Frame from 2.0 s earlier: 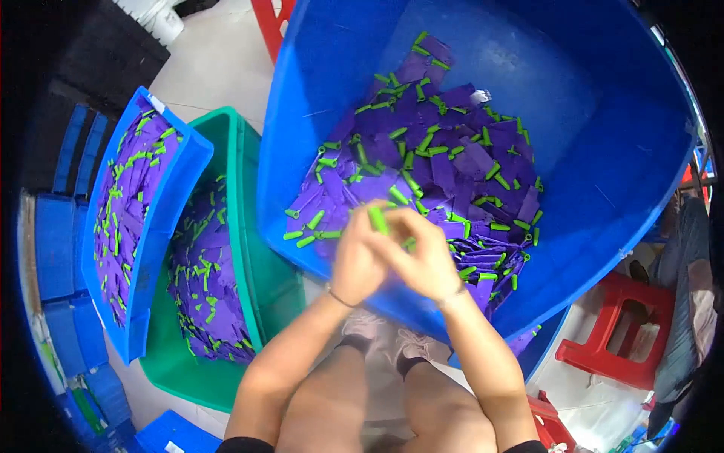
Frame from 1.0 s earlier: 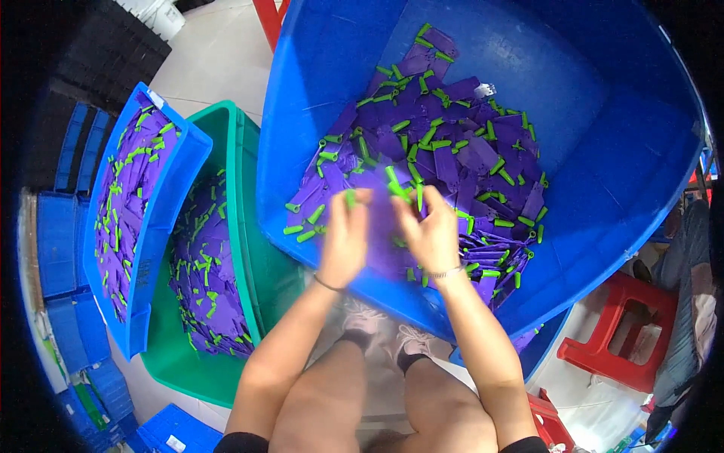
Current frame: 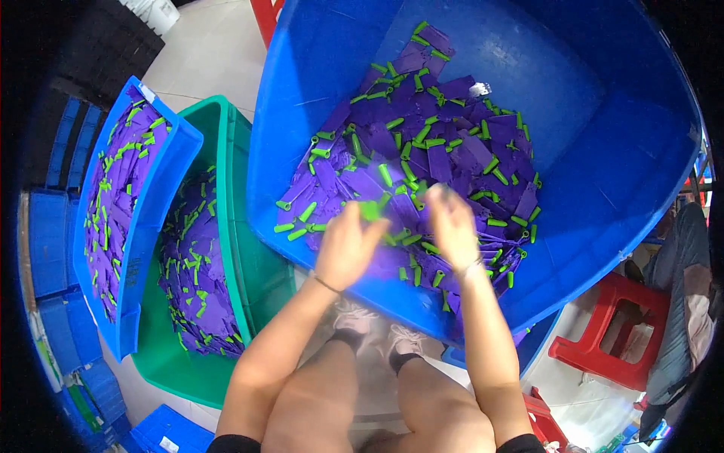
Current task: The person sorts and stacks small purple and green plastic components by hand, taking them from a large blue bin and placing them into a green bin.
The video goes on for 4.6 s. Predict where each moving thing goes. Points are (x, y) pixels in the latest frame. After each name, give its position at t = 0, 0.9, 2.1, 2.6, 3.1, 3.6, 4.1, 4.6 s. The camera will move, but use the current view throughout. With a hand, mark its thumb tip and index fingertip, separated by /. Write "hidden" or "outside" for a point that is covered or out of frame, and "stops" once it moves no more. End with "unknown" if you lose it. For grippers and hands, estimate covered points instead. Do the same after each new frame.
stack of purple and green plastic pieces: (369, 214) (374, 211) (372, 215) (353, 211) (380, 228) (351, 212) (363, 214) (339, 201)
stack of purple and green plastic pieces: (441, 195) hidden (431, 195) (404, 206) (417, 228) (438, 214) (434, 205) (393, 222)
left hand: (381, 217)/(365, 208) (393, 222)/(377, 205) (394, 227)/(372, 196) (381, 214)/(377, 195) (395, 241)/(381, 212) (375, 214)/(370, 193) (382, 220)/(365, 198) (367, 202)/(350, 180)
right hand: (428, 189)/(426, 202) (380, 256)/(390, 239) (420, 208)/(430, 194) (375, 222)/(381, 205) (410, 243)/(427, 226) (414, 223)/(417, 209) (407, 215)/(409, 210) (368, 234)/(371, 208)

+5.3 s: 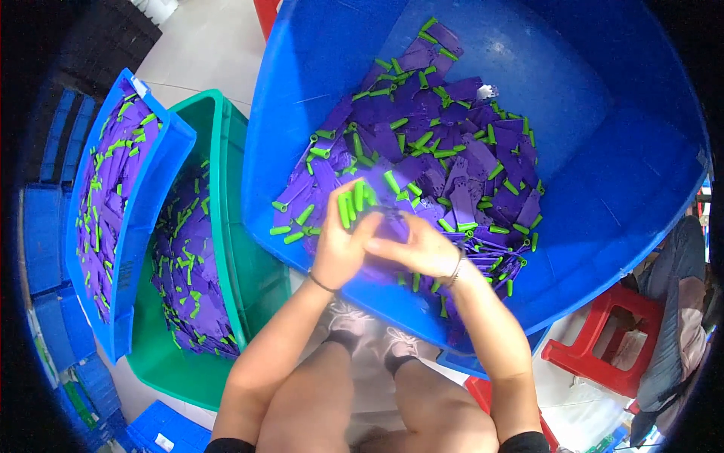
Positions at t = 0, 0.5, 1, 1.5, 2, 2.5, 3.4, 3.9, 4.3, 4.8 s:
stack of purple and green plastic pieces: (355, 205) (345, 203) (380, 221) (375, 243) (375, 214) (339, 194) (363, 211) (364, 213) (372, 203) (371, 207)
stack of purple and green plastic pieces: (393, 228) (426, 182) (447, 210) (409, 266) (415, 232) (416, 207) (424, 222) (415, 238) (456, 218) (428, 217)
left hand: (377, 216)/(360, 183) (359, 202)/(356, 183) (399, 236)/(378, 201) (365, 208)/(399, 216) (399, 238)/(367, 193) (365, 208)/(349, 184) (397, 235)/(353, 186) (395, 237)/(347, 188) (392, 231)/(358, 172) (399, 234)/(371, 186)
right hand: (368, 242)/(372, 226) (423, 196)/(422, 169) (428, 226)/(446, 211) (416, 253)/(401, 233) (390, 254)/(389, 244) (429, 219)/(434, 203) (397, 233)/(393, 215) (393, 249)/(390, 233) (440, 232)/(453, 220) (397, 224)/(401, 209)

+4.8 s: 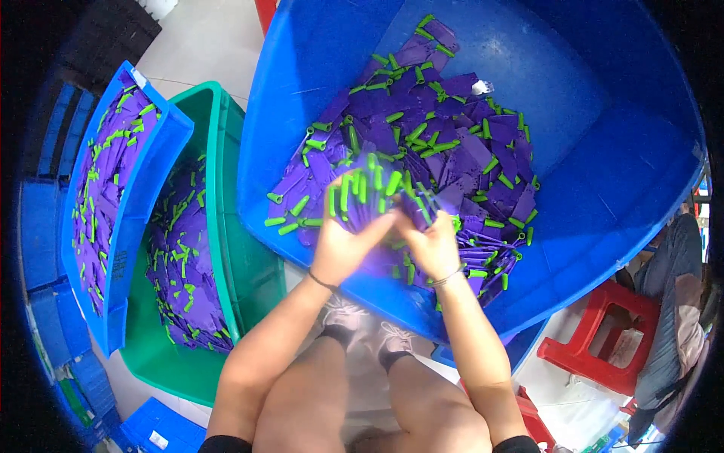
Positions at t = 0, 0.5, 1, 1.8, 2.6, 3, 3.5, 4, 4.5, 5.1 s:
stack of purple and green plastic pieces: (363, 197) (381, 212) (360, 197) (386, 224) (356, 203) (374, 230) (184, 262) hidden hidden hidden
stack of purple and green plastic pieces: (420, 207) (426, 230) (451, 251) (439, 223) (421, 214) (433, 240) hidden hidden hidden hidden
stack of purple and green plastic pieces: hidden hidden hidden hidden hidden hidden hidden hidden (473, 211) (390, 204)
left hand: (391, 223)/(363, 177) (393, 237)/(372, 188) (370, 208)/(377, 198) (395, 247)/(366, 190) (393, 230)/(329, 171) (397, 265)/(353, 191) (190, 279)/(155, 258) (345, 150)/(321, 123) (429, 225)/(429, 190) (399, 206)/(379, 201)
right hand: (389, 214)/(393, 199) (402, 248)/(405, 228) (426, 248)/(430, 221) (418, 241)/(424, 220) (387, 233)/(391, 217) (421, 263)/(430, 239) (539, 321)/(566, 317) (378, 141)/(376, 116) (478, 227)/(482, 217) (398, 200)/(406, 205)

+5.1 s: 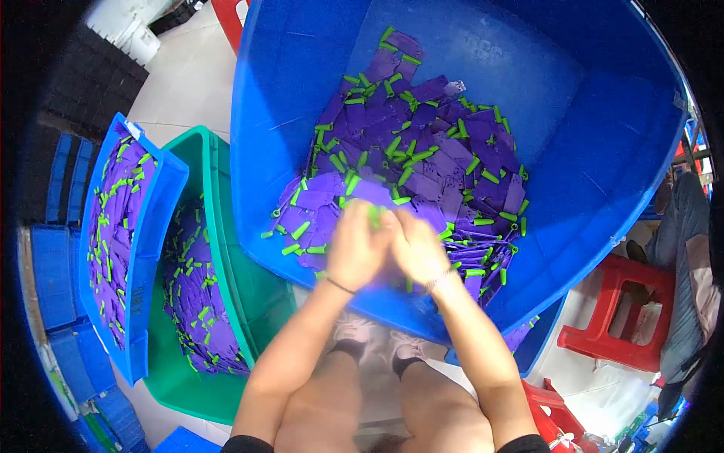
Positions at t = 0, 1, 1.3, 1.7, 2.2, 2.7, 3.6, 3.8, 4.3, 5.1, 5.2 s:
stack of purple and green plastic pieces: (376, 219) (365, 220) (373, 237) (365, 223) (339, 211) (367, 215) (411, 202) (380, 202) (360, 191) (383, 250) (391, 244)
stack of purple and green plastic pieces: hidden hidden (381, 276) (418, 244) (412, 224) (411, 237) (473, 222) (437, 222) (448, 220) (461, 222) (455, 222)
left hand: (381, 219)/(364, 217) (355, 204)/(366, 220) (355, 206)/(376, 217) (385, 221)/(382, 204) (358, 204)/(356, 194) (392, 212)/(385, 195) (407, 216)/(410, 199) (406, 205)/(396, 191) (393, 200)/(390, 188) (372, 252)/(395, 236) (375, 250)/(397, 228)
right hand: (381, 214)/(394, 216) (402, 261)/(414, 245) (403, 269)/(396, 249) (403, 243)/(393, 231) (408, 232)/(428, 216) (395, 235)/(398, 225) (454, 220)/(450, 223) (419, 221)/(418, 211) (421, 224)/(413, 217) (443, 217)/(444, 235) (434, 219)/(433, 233)

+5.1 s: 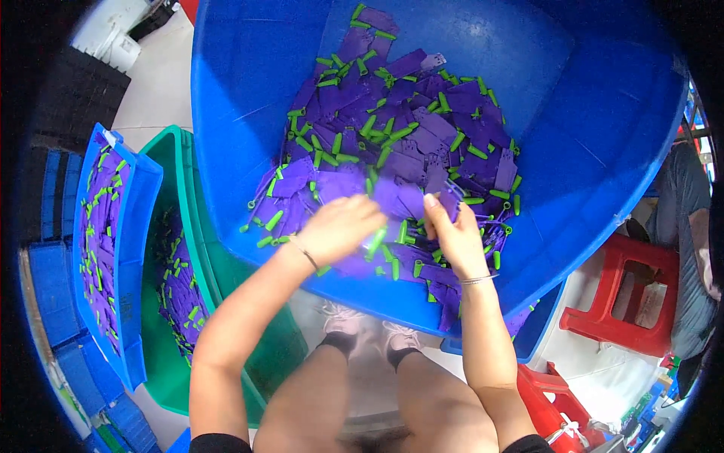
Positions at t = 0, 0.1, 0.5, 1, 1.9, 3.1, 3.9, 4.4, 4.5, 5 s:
stack of purple and green plastic pieces: (368, 236) (376, 229) (361, 190) (396, 216) (348, 198) (339, 201) (349, 194) (365, 201) (369, 205) (360, 204)
stack of purple and green plastic pieces: (449, 202) (443, 202) (405, 210) (429, 212) (394, 205) (385, 212) (403, 195) (412, 213) (419, 220) (426, 208)
left hand: (356, 238)/(379, 220) (360, 237)/(382, 211) (384, 204)/(364, 166) (394, 229)/(399, 194) (372, 214)/(349, 173) (367, 214)/(339, 170) (375, 205)/(337, 165) (393, 225)/(358, 171) (389, 224)/(354, 171) (384, 224)/(340, 161)
right hand: (429, 197)/(432, 217) (419, 200)/(420, 215) (376, 223)/(371, 214) (422, 219)/(431, 216) (374, 231)/(379, 209) (365, 236)/(372, 213) (374, 202)/(373, 198) (390, 231)/(390, 214) (393, 242)/(399, 218) (422, 224)/(429, 201)

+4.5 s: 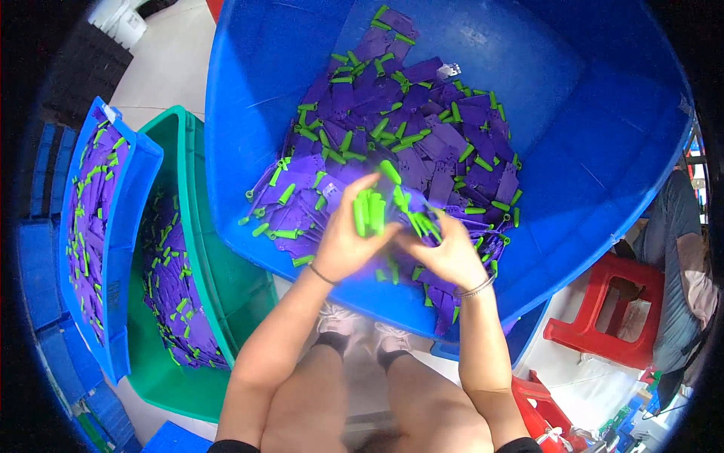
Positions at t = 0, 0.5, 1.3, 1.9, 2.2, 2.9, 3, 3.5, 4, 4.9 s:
stack of purple and green plastic pieces: (377, 207) (368, 206) (366, 198) (350, 200) (340, 184) (366, 193) (365, 192) (356, 192) (375, 189) (180, 321)
stack of purple and green plastic pieces: (424, 225) (429, 214) (412, 213) (424, 209) (419, 215) (418, 207) (445, 193) (441, 190) (427, 214) hidden
left hand: (395, 228)/(365, 171) (390, 227)/(354, 161) (394, 227)/(362, 167) (347, 184)/(363, 188) (361, 193)/(362, 171) (389, 225)/(357, 158) (377, 224)/(352, 161) (389, 212)/(352, 171) (401, 219)/(361, 161) (196, 333)/(152, 315)
right hand: (398, 246)/(404, 222) (424, 229)/(433, 207) (390, 234)/(395, 214) (406, 198)/(414, 185) (394, 219)/(397, 197) (404, 227)/(411, 205) (431, 207)/(440, 192) (411, 201)/(419, 192) (394, 233)/(397, 210) (559, 298)/(590, 280)

